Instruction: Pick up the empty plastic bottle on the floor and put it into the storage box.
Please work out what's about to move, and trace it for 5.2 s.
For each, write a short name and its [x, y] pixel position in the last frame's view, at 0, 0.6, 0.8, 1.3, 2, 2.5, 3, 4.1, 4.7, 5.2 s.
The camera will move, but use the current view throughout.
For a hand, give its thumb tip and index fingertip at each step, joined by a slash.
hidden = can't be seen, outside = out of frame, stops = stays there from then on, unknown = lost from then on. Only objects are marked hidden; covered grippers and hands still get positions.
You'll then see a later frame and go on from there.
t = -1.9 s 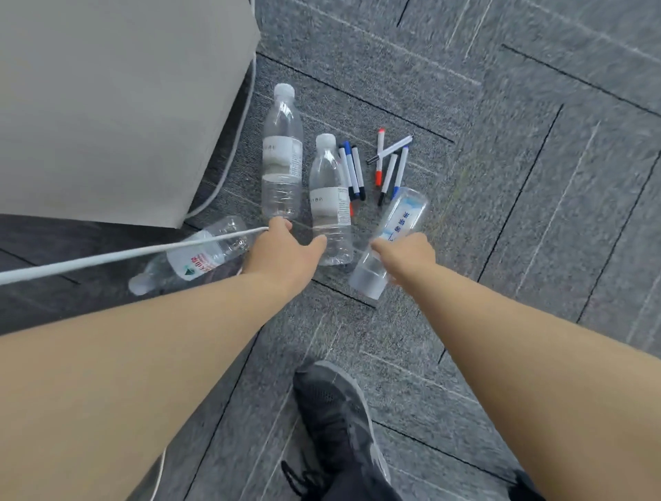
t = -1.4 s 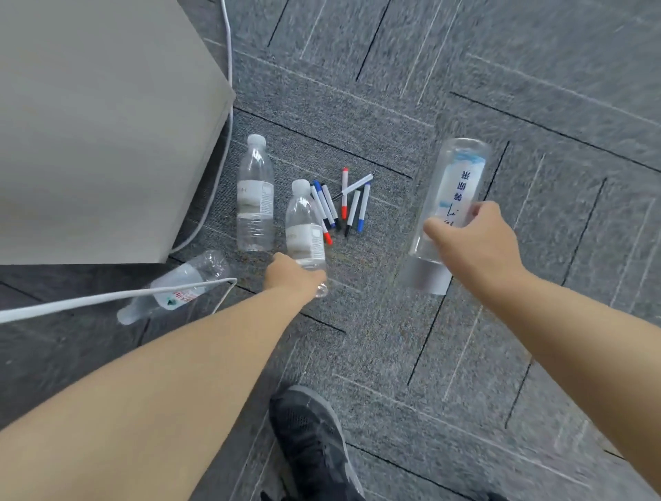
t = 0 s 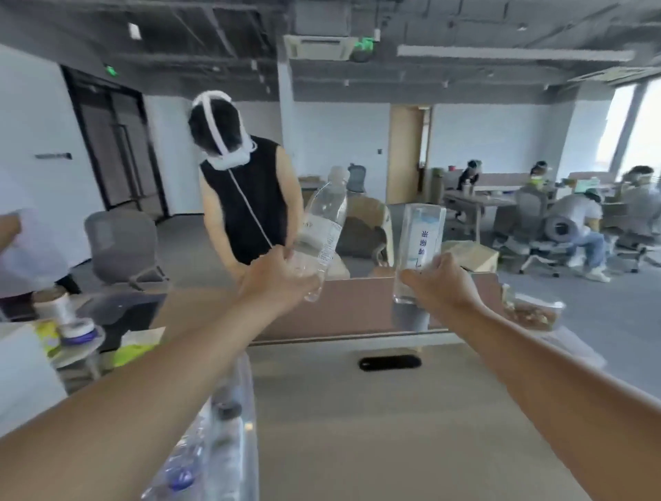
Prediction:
clear cylindrical bottle with blue-white label and grey cap: [418, 264] [217, 333] [229, 354] [185, 359] [222, 359] stops
clear water bottle with white label: [318, 236] [87, 356] [100, 347] [114, 345] [171, 365] stops
left hand: [326, 273]/[300, 260] [80, 383]/[43, 371] [92, 364]/[59, 356] [123, 336]/[113, 309] [221, 302]/[217, 291] [579, 388]/[549, 354] outside outside outside outside
right hand: [406, 273]/[426, 269] [211, 344]/[223, 318] [222, 345]/[231, 340] [182, 351]/[181, 346] [246, 321]/[262, 303] outside outside outside outside outside

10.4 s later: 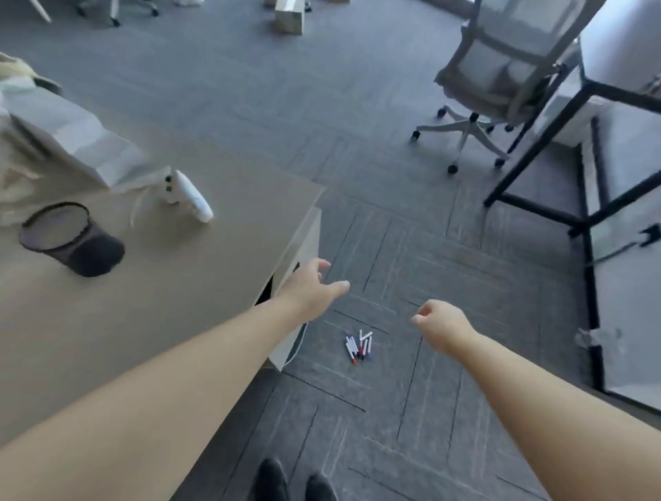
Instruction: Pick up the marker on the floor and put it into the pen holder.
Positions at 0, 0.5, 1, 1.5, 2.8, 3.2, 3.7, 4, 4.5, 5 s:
bunch of white markers with colored caps: [351, 348] [351, 348] [351, 348] [347, 347] [344, 337] [353, 338] [347, 322] [356, 312] [282, 89] hidden
bunch of white markers with colored caps: [365, 344] [365, 344] [365, 344] [365, 343] [369, 344] [378, 343] [384, 336] [409, 319] [380, 65] outside
left hand: [349, 281]/[330, 265] [353, 326]/[341, 325] [357, 344]/[349, 347] [346, 342]/[345, 346] [344, 336]/[344, 335] [355, 340]/[350, 336] [351, 320]/[349, 325] [356, 316]/[357, 315] [309, 76]/[302, 86] unknown
right hand: [416, 316]/[415, 321] [387, 354]/[386, 359] [380, 338]/[379, 340] [366, 334]/[370, 335] [368, 340]/[371, 344] [376, 335]/[377, 337] [378, 332]/[380, 338] [401, 313]/[403, 319] [350, 52]/[359, 66] outside

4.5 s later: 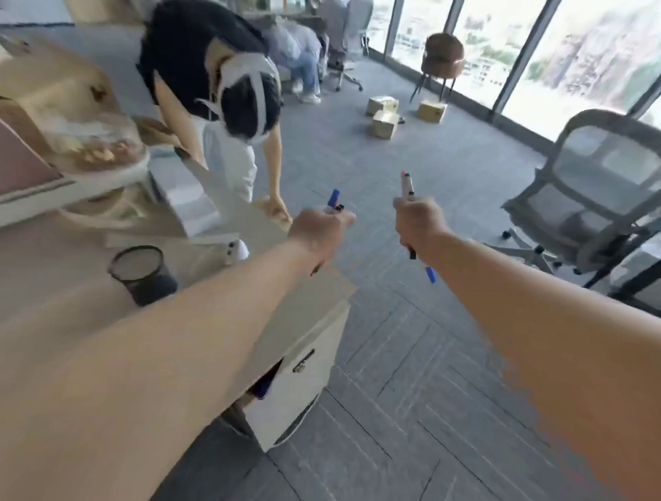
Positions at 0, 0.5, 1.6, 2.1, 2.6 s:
bunch of white markers with colored caps: [327, 224] outside [80, 236] [90, 242] [112, 249]
bunch of white markers with colored caps: [414, 222] [10, 193] [134, 217] [119, 220] [118, 258]
left hand: [353, 217]/[342, 227] outside [81, 213]/[97, 243] [88, 214]/[104, 234] [70, 213]/[90, 222]
right hand: [396, 202]/[399, 216] outside [123, 214]/[142, 224] [100, 215]/[121, 233] [120, 202]/[123, 219]

